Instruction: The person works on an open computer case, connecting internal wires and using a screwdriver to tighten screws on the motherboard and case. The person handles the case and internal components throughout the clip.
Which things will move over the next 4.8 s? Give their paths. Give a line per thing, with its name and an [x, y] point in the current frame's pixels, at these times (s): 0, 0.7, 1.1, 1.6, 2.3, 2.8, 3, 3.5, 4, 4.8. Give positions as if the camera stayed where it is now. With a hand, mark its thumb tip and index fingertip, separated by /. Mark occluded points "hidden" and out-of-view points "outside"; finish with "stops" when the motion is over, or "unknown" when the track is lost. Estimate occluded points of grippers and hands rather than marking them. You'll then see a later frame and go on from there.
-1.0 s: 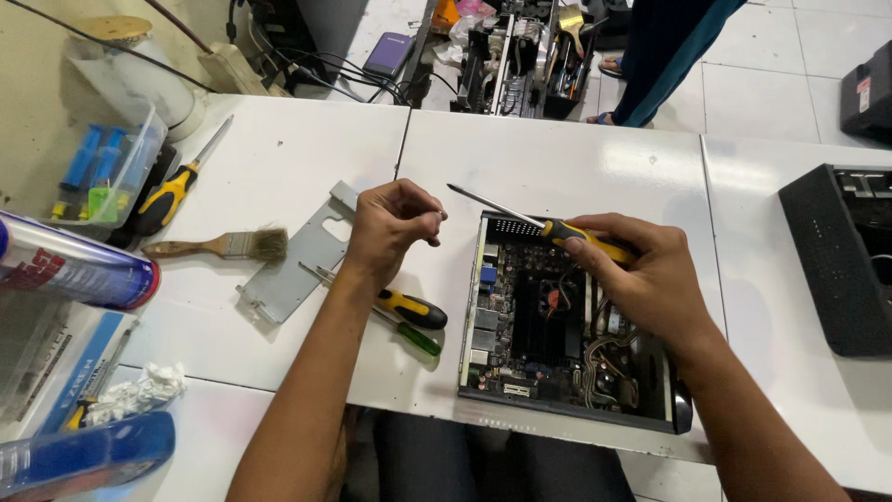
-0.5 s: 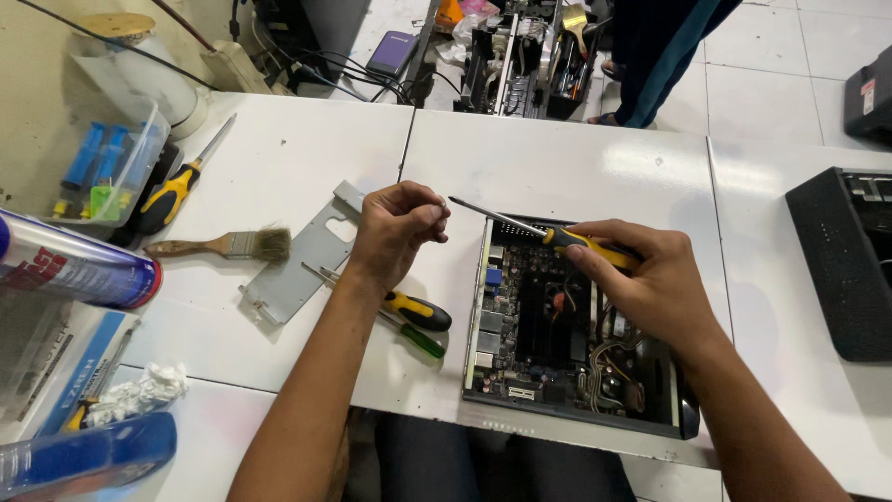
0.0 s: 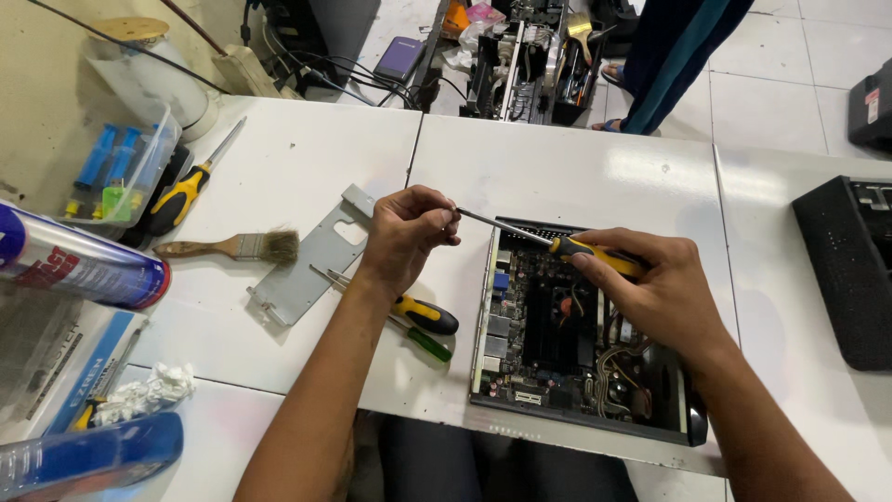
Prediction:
small metal screw: [456, 211] [464, 206] [464, 208] [461, 201] [461, 193] stops
left hand: [452, 215]/[449, 205] [460, 203]/[455, 199] [455, 201]/[455, 200] [454, 195]/[450, 189] [453, 190]/[452, 169] [454, 191]/[449, 173] [459, 193]/[451, 173] [451, 189]/[446, 172] [453, 189]/[446, 172] [458, 191]/[456, 175]

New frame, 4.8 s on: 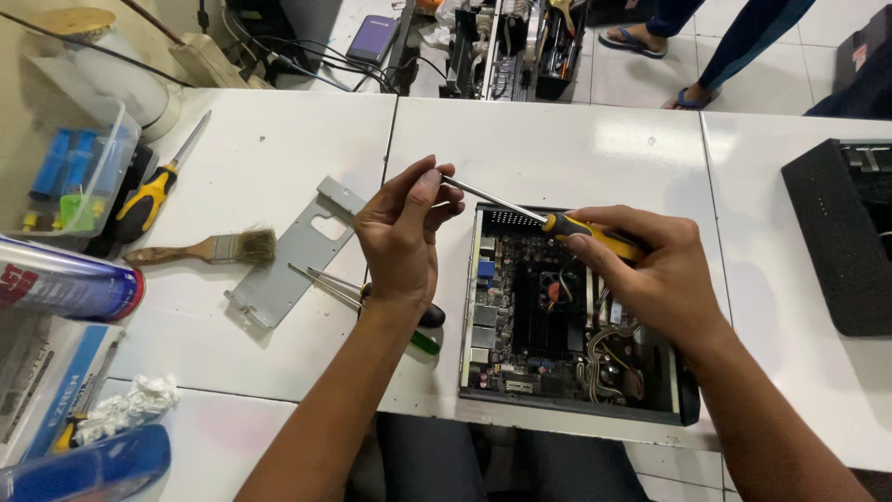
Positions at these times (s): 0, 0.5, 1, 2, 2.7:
yellow and black Phillips screwdriver: [555, 223] [558, 222] [593, 222] [591, 245] [835, 225]
small metal screw: [442, 177] [446, 172] [469, 196] [466, 204] [651, 216]
left hand: [433, 177]/[431, 160] [433, 173]/[436, 155] [453, 200]/[461, 184] [508, 234]/[498, 199] [543, 234]/[550, 204]
right hand: [570, 244]/[569, 218] [573, 242]/[570, 221] [674, 226]/[666, 216] [647, 246]/[646, 242] outside

